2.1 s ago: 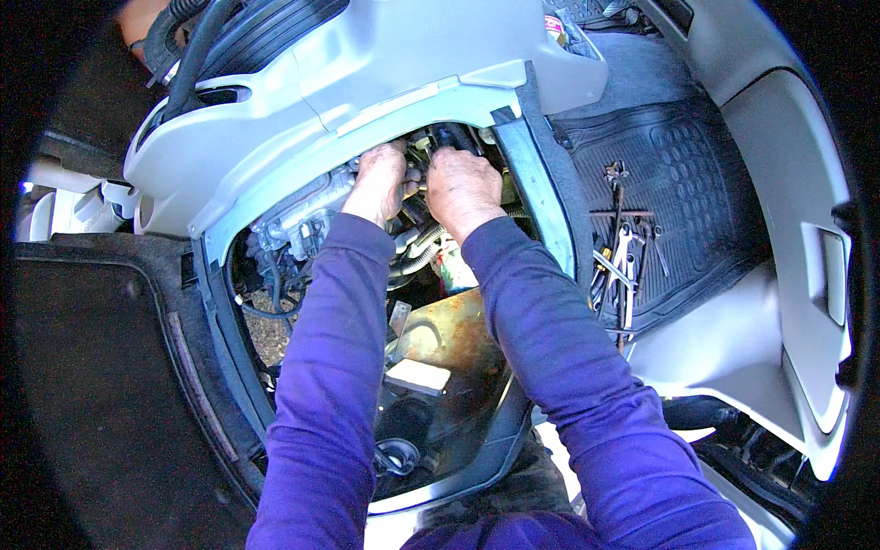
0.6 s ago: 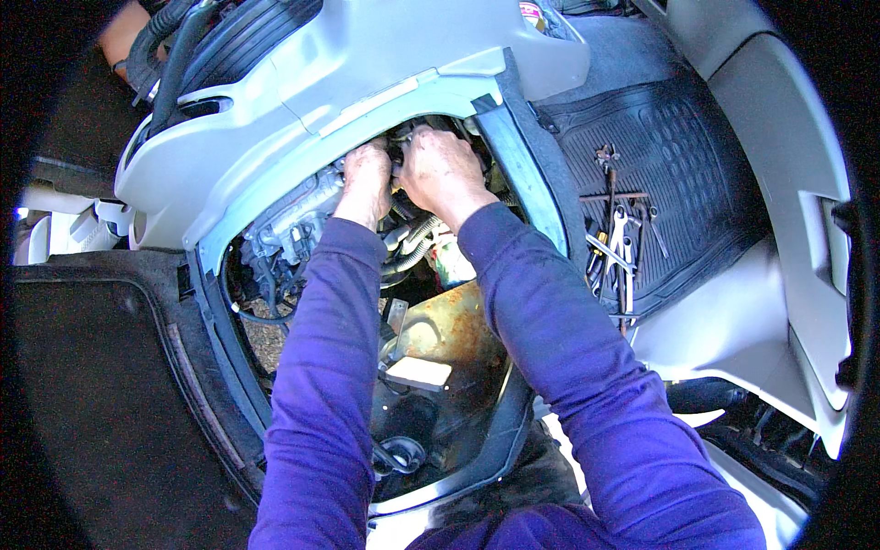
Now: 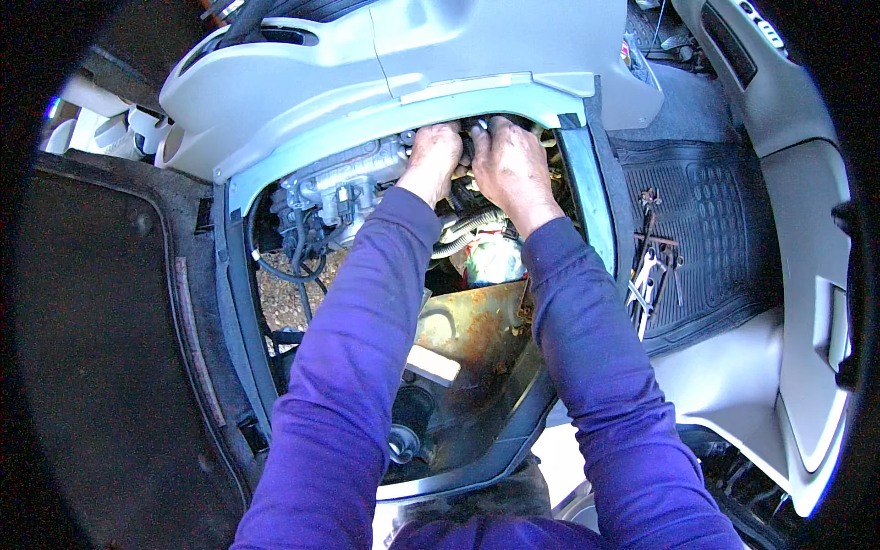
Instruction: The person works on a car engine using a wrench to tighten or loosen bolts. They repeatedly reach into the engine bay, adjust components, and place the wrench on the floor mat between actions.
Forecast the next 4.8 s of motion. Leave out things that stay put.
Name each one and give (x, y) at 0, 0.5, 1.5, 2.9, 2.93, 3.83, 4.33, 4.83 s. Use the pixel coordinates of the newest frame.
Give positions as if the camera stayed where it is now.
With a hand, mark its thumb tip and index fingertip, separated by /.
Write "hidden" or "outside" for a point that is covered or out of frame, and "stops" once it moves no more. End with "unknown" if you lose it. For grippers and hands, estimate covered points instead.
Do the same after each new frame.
long silver ring wrench: (480, 126) (487, 121) (475, 185) hidden hidden (488, 119) (565, 144) (671, 290)
left hand: (455, 121)/(470, 128) (466, 126)/(477, 135) (469, 128)/(476, 135) (473, 132)/(485, 137) (473, 133)/(486, 138) (465, 130)/(470, 133) (449, 141)/(433, 136) (456, 131)/(447, 131)
right hand: (476, 136)/(490, 141) (484, 121)/(499, 133) (494, 181)/(507, 174) (496, 170)/(516, 166) (501, 183)/(521, 178) (485, 122)/(497, 134) (616, 171)/(608, 162) (695, 315)/(685, 316)

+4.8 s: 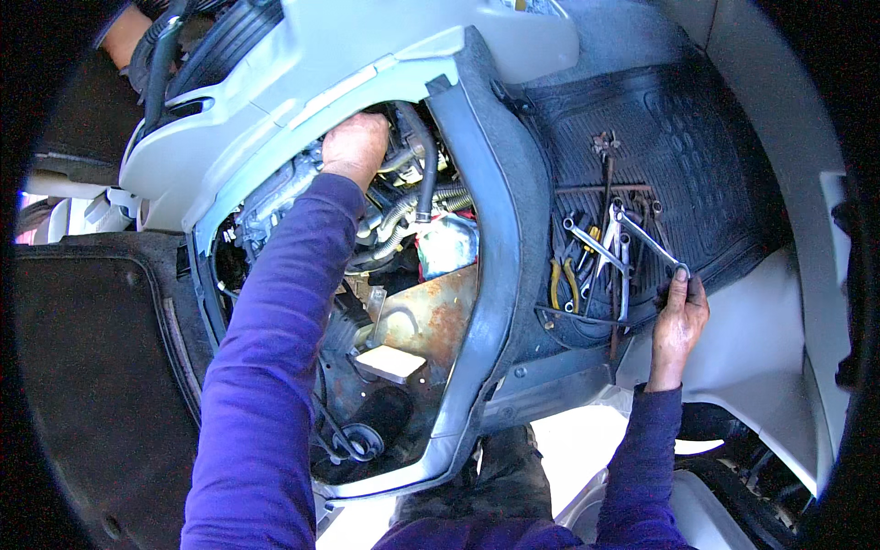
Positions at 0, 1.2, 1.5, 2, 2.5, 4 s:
long silver ring wrench: (650, 243) (609, 225) (604, 224) (603, 223) (606, 222) (429, 120)
left hand: (372, 132)/(368, 134) (366, 129)/(370, 120) (358, 126)/(359, 111) (364, 134)/(362, 125) (362, 122)/(359, 116) (458, 322)/(458, 305)
right hand: (683, 268)/(677, 272) (638, 244)/(649, 249) (631, 244)/(644, 246) (630, 247)/(641, 249) (631, 245)/(642, 246) (408, 126)/(425, 118)

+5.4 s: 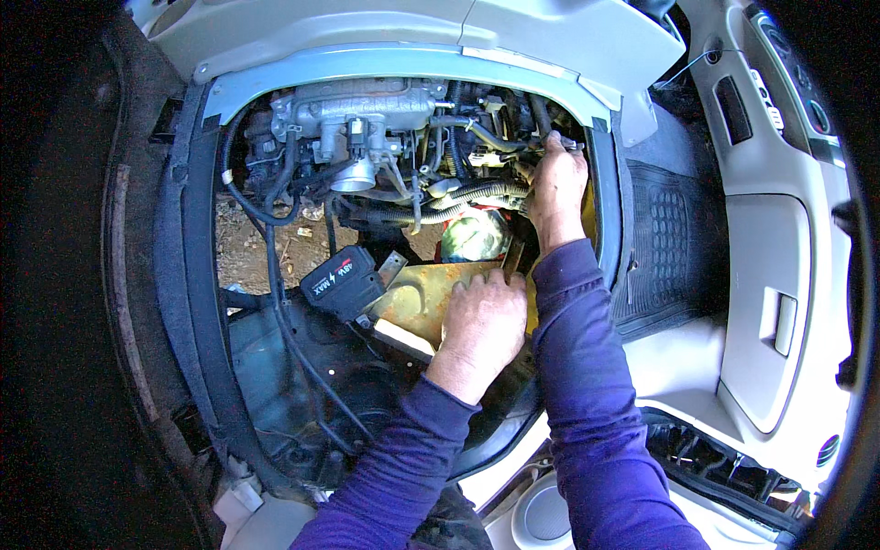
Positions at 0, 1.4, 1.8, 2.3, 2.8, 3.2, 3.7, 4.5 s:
long silver ring wrench: (572, 146) (569, 143) (447, 166) (571, 143) (468, 155) (613, 148) (595, 283) (564, 309)
left hand: (505, 308)/(507, 289) (503, 305)/(503, 285) (495, 308)/(491, 292) (496, 303)/(496, 282) (497, 303)/(492, 286) (483, 300)/(472, 270) (490, 298)/(479, 259) (470, 89)/(475, 89)
right hand: (549, 134)/(544, 134) (550, 129)/(540, 130) (470, 169)/(469, 147) (552, 130)/(549, 128) (474, 160)/(475, 145) (585, 152)/(583, 163) (572, 291)/(577, 300) (617, 270)/(635, 272)

